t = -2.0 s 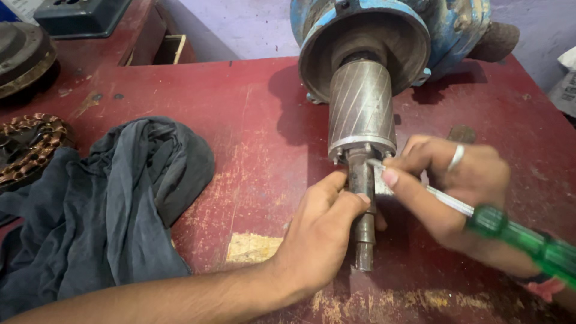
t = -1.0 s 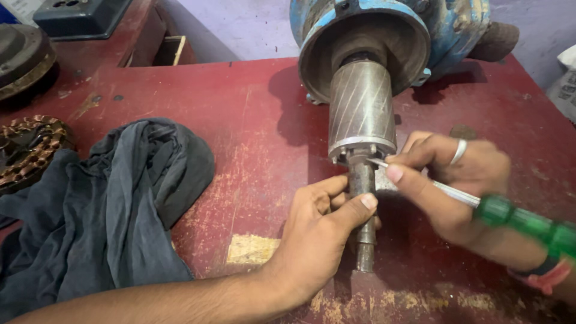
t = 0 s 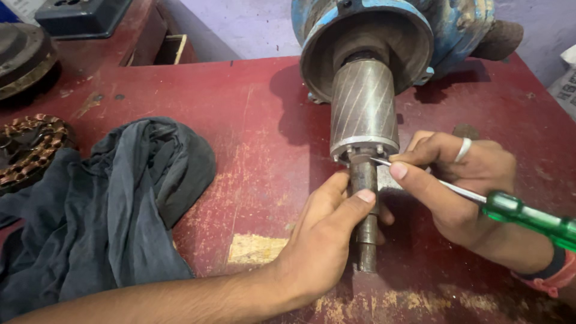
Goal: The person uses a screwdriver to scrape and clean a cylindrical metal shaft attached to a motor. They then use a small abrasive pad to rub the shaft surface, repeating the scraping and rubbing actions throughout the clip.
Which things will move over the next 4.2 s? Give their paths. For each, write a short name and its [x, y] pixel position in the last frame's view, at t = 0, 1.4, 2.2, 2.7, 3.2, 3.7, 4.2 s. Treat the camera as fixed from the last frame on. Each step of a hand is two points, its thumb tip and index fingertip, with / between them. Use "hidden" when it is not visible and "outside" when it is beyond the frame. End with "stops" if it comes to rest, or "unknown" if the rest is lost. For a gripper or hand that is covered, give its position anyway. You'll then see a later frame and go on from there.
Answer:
green-handled screwdriver: [497, 205] [487, 235] [494, 237] [494, 220] [496, 205] [487, 217] [491, 230]
left hand: [365, 193]/[377, 195] [358, 192]/[371, 185] [374, 199]/[385, 194] [373, 200]/[383, 196] [375, 199]/[374, 194] [375, 204]/[382, 195] [383, 206]/[388, 193]
right hand: [399, 169]/[400, 175] [392, 182]/[396, 190] [397, 180]/[405, 187] [399, 172]/[400, 178] [399, 171]/[401, 175] [392, 175]/[395, 176] [394, 185]/[403, 190]

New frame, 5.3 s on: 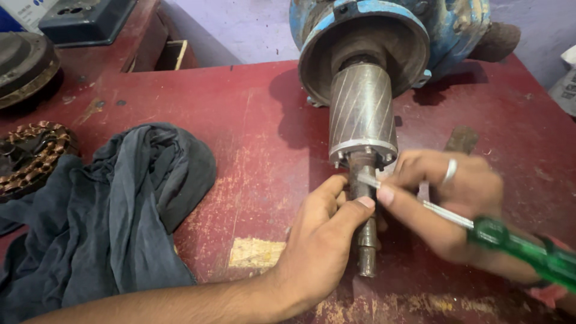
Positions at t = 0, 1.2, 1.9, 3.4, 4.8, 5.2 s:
green-handled screwdriver: [484, 231] [490, 216] [489, 215] [490, 231] [489, 206] [480, 220]
left hand: [368, 195]/[376, 196] [375, 203]/[384, 198] [378, 200]/[386, 198] [380, 197]/[387, 201] [376, 201]/[383, 203] [380, 201]/[382, 207]
right hand: [388, 189]/[394, 189] [396, 174]/[397, 174] [393, 177]/[394, 178] [390, 183]/[392, 182] [392, 169]/[392, 169] [389, 177]/[392, 173]

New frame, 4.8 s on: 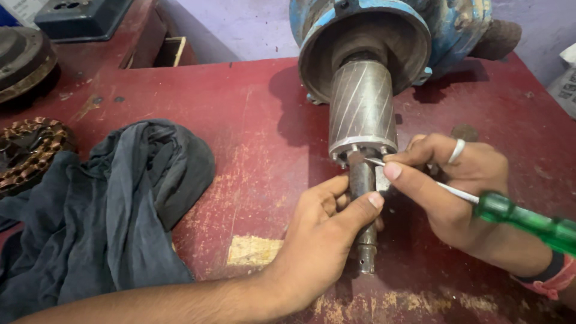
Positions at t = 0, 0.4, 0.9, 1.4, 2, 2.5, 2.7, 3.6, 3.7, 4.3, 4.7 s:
green-handled screwdriver: [490, 205] [481, 220] [483, 212] [491, 207] [479, 203] [492, 210] [499, 199] [504, 175] [504, 169] [504, 178] [497, 179]

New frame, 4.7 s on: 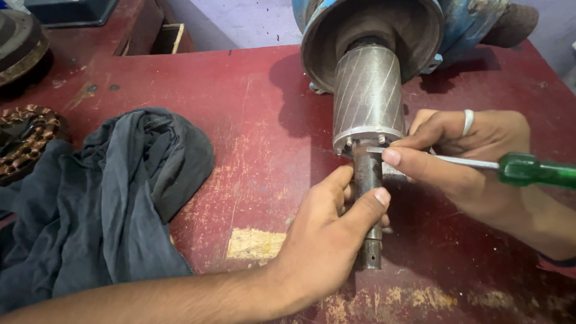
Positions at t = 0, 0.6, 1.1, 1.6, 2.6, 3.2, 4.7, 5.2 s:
green-handled screwdriver: [513, 168] [530, 161] [534, 176] [533, 181] outside outside [574, 235] outside
metal rotor with shaft: [367, 138] [368, 137] [370, 141] [370, 139] [375, 148] stops
left hand: [386, 193]/[385, 194] [389, 196]/[396, 192] [379, 178]/[388, 184] [384, 183]/[392, 192] [384, 187]/[409, 208] [394, 191]/[399, 204] [391, 186]/[392, 196] [364, 159]/[392, 195]
right hand: [399, 155]/[402, 157] [401, 148]/[411, 160] [399, 153]/[405, 162] [404, 155]/[406, 157] [402, 174]/[403, 168] [406, 170]/[413, 171] [403, 170]/[401, 164] [515, 118]/[513, 109]

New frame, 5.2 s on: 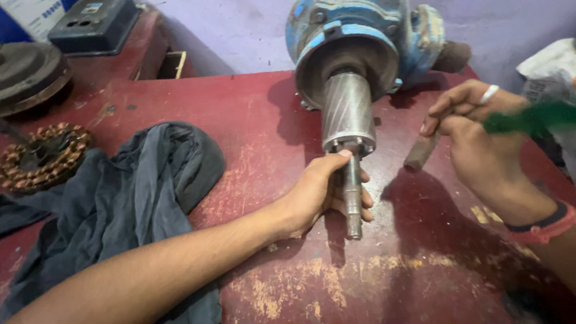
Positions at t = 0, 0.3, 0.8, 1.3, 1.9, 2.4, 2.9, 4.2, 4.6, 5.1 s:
green-handled screwdriver: [504, 122] [494, 73] [423, 170] [422, 183] [404, 223] stops
brown abrasive strip: [420, 151] [420, 151] [420, 151] [420, 151] [420, 151] [462, 104] [354, 167] [346, 168] [339, 171] [345, 159]
left hand: [342, 151]/[363, 179] [336, 145]/[330, 182] [316, 125]/[316, 139] [316, 126]/[317, 140] [322, 126]/[319, 139] [316, 126]/[318, 129] [347, 155]/[328, 158] [343, 161]/[349, 159] [336, 157]/[353, 171] [338, 153]/[349, 170]
right hand: [442, 120]/[437, 113] [477, 99]/[469, 101] [413, 170]/[423, 172] [417, 191]/[421, 184] [426, 137]/[440, 101] [484, 109]/[490, 98] [385, 189]/[370, 166] [356, 168]/[355, 180] [354, 170]/[359, 189] [353, 169]/[357, 187]

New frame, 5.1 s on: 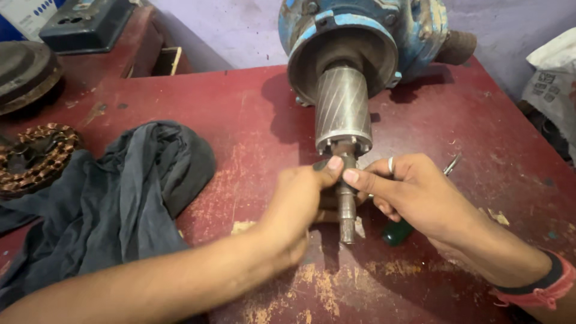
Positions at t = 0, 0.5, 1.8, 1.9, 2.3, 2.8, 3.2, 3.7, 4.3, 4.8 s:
brown abrasive strip: [345, 167] [345, 172] [352, 164] [347, 166] [345, 163] [351, 164] [347, 158] stops
left hand: [336, 161]/[348, 178] [338, 169]/[351, 189] [341, 158]/[352, 171] [333, 158]/[348, 168] [336, 153]/[352, 170] [345, 154]/[345, 170] [332, 159]/[339, 177] [333, 153]/[345, 171] [339, 154]/[353, 173] [341, 154]/[355, 175]
right hand: [352, 177]/[358, 196] [349, 178]/[362, 204] [364, 173]/[367, 157] [361, 181]/[358, 159] [372, 197]/[356, 159] [369, 189]/[362, 167] [348, 166]/[354, 190] [352, 160]/[345, 179] [358, 155]/[345, 175] [357, 154]/[348, 177]

